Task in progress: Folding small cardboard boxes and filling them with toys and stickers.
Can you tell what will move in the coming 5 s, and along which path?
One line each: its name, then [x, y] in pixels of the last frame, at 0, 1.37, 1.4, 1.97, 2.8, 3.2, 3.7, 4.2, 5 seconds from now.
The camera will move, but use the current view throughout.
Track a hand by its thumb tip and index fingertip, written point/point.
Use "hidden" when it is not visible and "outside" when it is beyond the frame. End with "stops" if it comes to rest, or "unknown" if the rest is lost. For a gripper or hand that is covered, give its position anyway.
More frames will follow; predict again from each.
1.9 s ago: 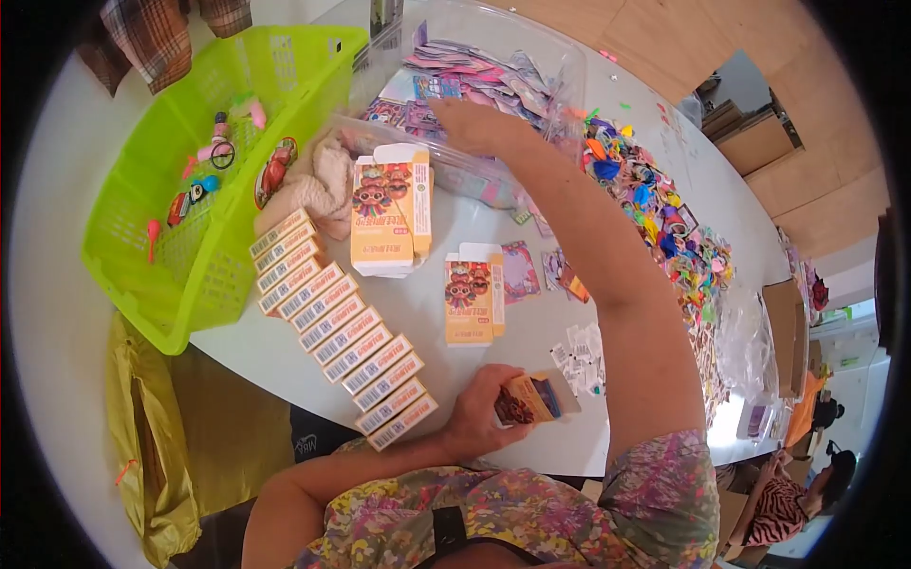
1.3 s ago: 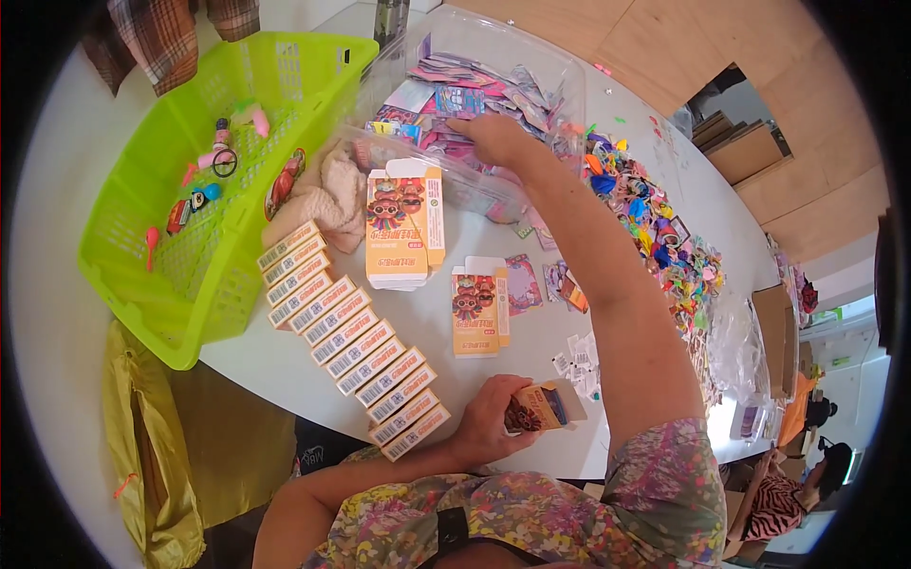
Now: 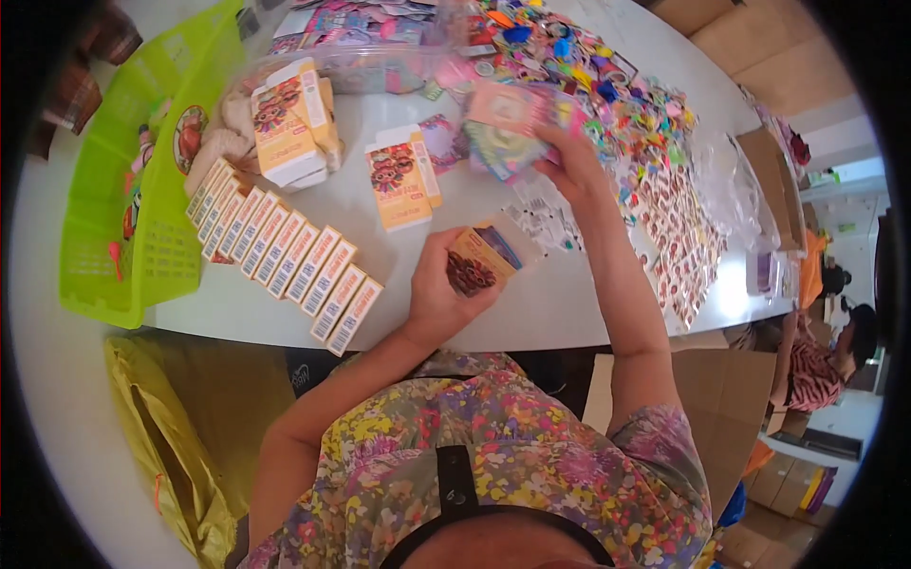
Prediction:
small orange printed cardboard box: [481, 260] [502, 283] [502, 282] [491, 280] [480, 256] [455, 249] [449, 246] [463, 247] [476, 258]
bunch of colorful holographic cards: [510, 128] [415, 121] [419, 121] [417, 113] stops
small pale yellow packet: hidden hidden hidden hidden hidden hidden hidden [631, 194] [603, 205]
left hand: [499, 284]/[467, 234] [502, 310]/[492, 252] [502, 311]/[492, 252] [492, 307]/[487, 246] [484, 285]/[461, 222] [476, 283]/[440, 221] [471, 282]/[439, 222] [480, 283]/[448, 222] [491, 289]/[461, 223]
right hand: [546, 123]/[544, 119] [435, 217]/[424, 180] [437, 210]/[428, 175] [566, 210]/[584, 184] [604, 135]/[599, 133] [610, 174]/[620, 161] [656, 208]/[658, 199] [623, 192]/[620, 185] [599, 110]/[604, 86]

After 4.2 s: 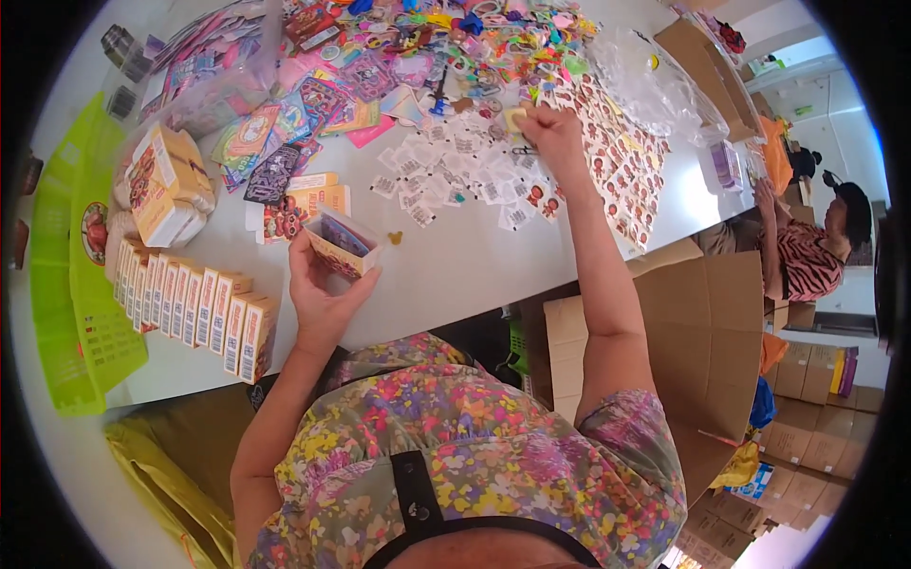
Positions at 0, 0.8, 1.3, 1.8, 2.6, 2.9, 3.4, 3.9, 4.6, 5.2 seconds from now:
black hair ties with white trinket: hidden hidden [468, 71] [490, 55] [372, 217] [343, 241] [369, 208] [349, 224] hidden hidden
small pale yellow packet: [515, 121] [483, 145] stops
left hand: [372, 273]/[319, 224] [382, 276]/[327, 222] [383, 275]/[328, 223] [383, 268]/[326, 219] [385, 263]/[330, 222] [383, 262]/[328, 223] [381, 259]/[326, 220] [385, 265]/[335, 224] stops
right hand: [514, 122]/[510, 117] [470, 49]/[468, 24] [476, 67]/[470, 51] [489, 60]/[490, 39] [387, 211]/[367, 192] [375, 227]/[351, 205] [389, 204]/[372, 182] [389, 230]/[361, 223] [375, 226]/[358, 225] [373, 260]/[355, 236]

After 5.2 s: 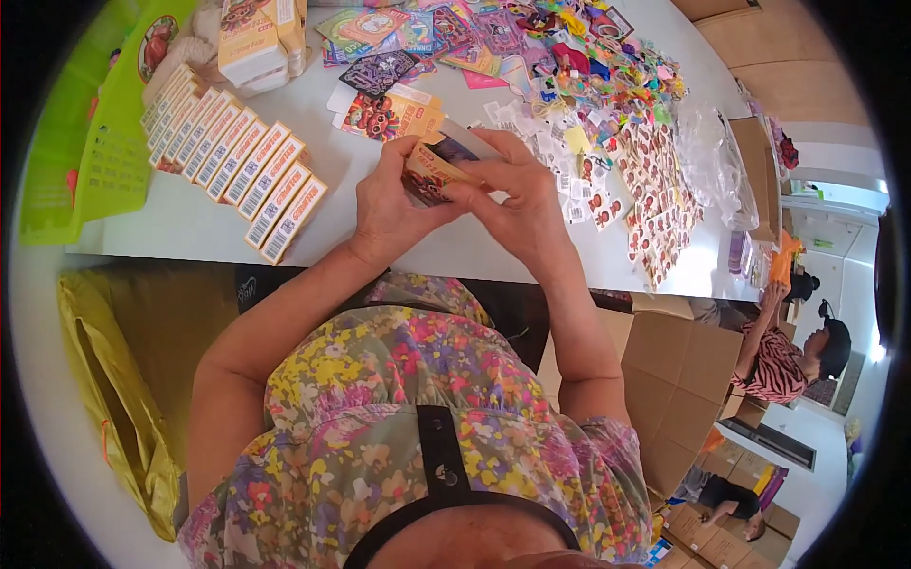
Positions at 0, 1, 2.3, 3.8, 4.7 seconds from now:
small orange printed cardboard box: [444, 165] [431, 249] [418, 269] [310, 227] [310, 227]
small orange printed cardboard box: [389, 114] [389, 114] [389, 114] [389, 120] [472, 216]
left hand: [464, 200]/[421, 138] [421, 225]/[416, 199] [420, 257]/[416, 239] [454, 273]/[466, 257] [500, 266]/[505, 202]
right hand: [460, 187]/[457, 157] [466, 213]/[463, 196] [451, 254]/[451, 240] [411, 147]/[431, 97] [513, 230]/[514, 207]

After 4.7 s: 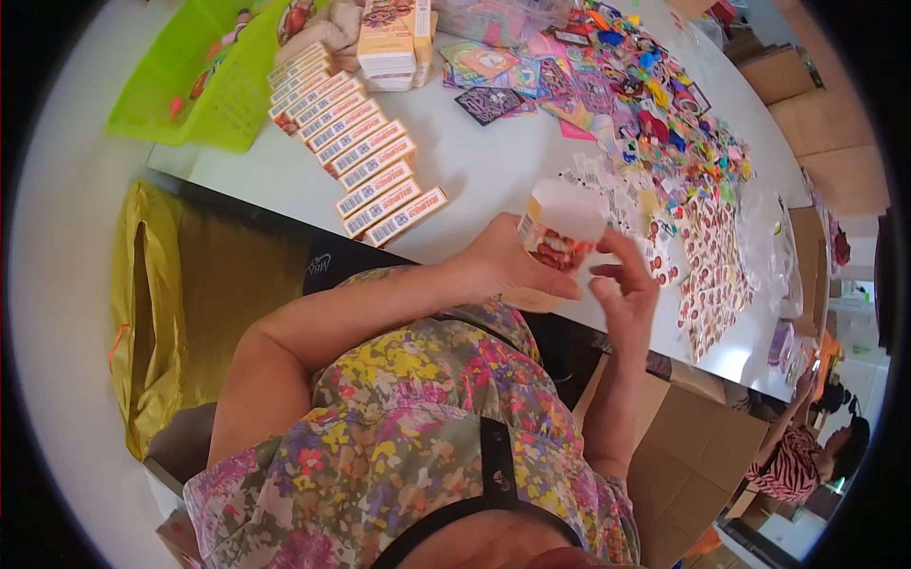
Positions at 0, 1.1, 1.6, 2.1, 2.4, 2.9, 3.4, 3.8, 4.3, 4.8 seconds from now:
small orange printed cardboard box: [555, 245] [515, 293] [518, 299] [513, 308] [562, 247] [521, 255] [520, 217] [526, 224] [529, 243] [522, 229]
dark purple card: [488, 102] [488, 102] [488, 102] [488, 102] [488, 102] [481, 105] [598, 183] [599, 222] [554, 233] [537, 223]
left hand: [572, 293]/[584, 240] [519, 266]/[526, 240] [537, 253]/[531, 245] [515, 267]/[513, 272] [530, 271]/[543, 207] [517, 298]/[515, 204] [536, 252]/[517, 183] [523, 250]/[524, 190] [516, 265]/[527, 203] [520, 260]/[510, 191]
right hand: [586, 267]/[589, 248] [549, 268]/[548, 257] [549, 279]/[545, 273] [541, 308]/[542, 290] [596, 253]/[587, 243] [479, 122]/[499, 102] [641, 188]/[632, 179] [634, 239]/[638, 225] [554, 256]/[574, 239] [657, 199]/[662, 193]

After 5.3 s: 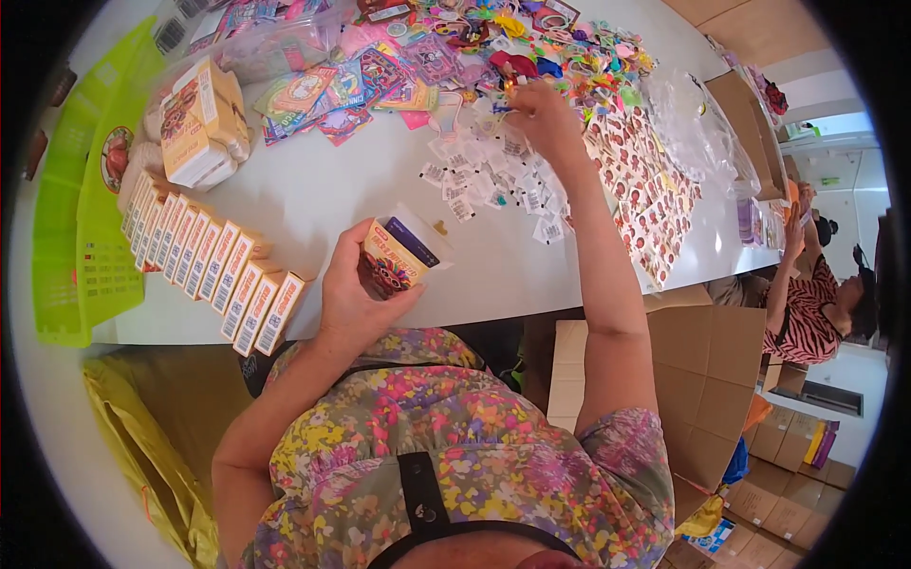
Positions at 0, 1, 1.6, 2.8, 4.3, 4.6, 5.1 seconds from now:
dark purple card: [413, 242] [419, 233] hidden hidden [391, 225] [384, 223] [399, 240]
small pale yellow packet: [534, 150] [479, 184] [427, 240] hidden hidden hidden hidden
small blue plastic toy: [503, 108] [510, 89] [425, 200] [398, 229] hidden hidden hidden
pale yellow hair ties: hidden [471, 135] [412, 212] hidden hidden hidden hidden
small white barcode sachet: hidden hidden hidden hidden [425, 213] [402, 229] hidden
left hand: [419, 284]/[379, 223] [431, 280]/[393, 219] [413, 271]/[375, 215] [401, 273]/[375, 217] [424, 272]/[381, 216] [419, 274]/[383, 220] [413, 280]/[375, 222]
right hand: [514, 115]/[512, 101] [504, 121]/[497, 115] [449, 207]/[448, 195] [429, 237]/[423, 227] [449, 209]/[441, 194] [444, 244]/[417, 225] [486, 186]/[486, 173]

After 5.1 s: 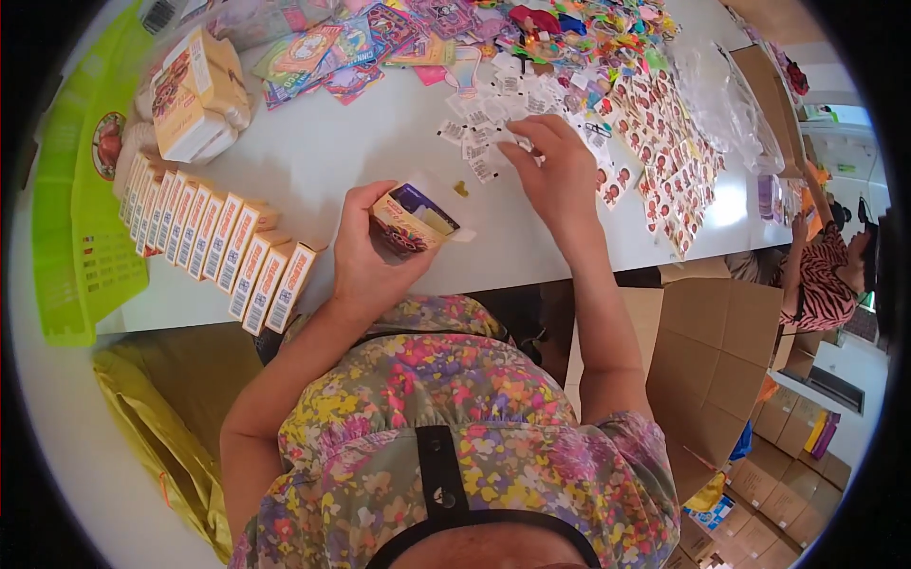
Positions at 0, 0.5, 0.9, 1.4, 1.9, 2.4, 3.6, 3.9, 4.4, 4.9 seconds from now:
small orange printed cardboard box: [413, 220] [412, 215] [415, 214] [419, 205] [407, 206] [412, 207] [437, 285] [433, 290] [437, 308] [417, 290]
dark purple card: [420, 203] [422, 195] [430, 194] [421, 173] [414, 178] [423, 180] hidden hidden hidden hidden
small white barcode sachet: hidden [483, 149] [513, 135] [430, 184] [406, 191] hidden hidden hidden hidden hidden
left hand: [433, 244]/[391, 183] [436, 238]/[392, 178] [440, 233]/[397, 179] [435, 226]/[394, 172] [442, 225]/[386, 172] [453, 231]/[382, 174] [416, 248]/[413, 236] [422, 259]/[421, 255] [428, 287]/[411, 292] [415, 292]/[395, 260]
right hand: [511, 145]/[512, 131] [497, 151]/[497, 141] [515, 139]/[515, 135] [459, 190]/[454, 184] [448, 212]/[437, 196] [440, 232]/[450, 181] [460, 256]/[454, 242] [467, 253]/[460, 242] [467, 278]/[457, 267] [440, 260]/[431, 249]

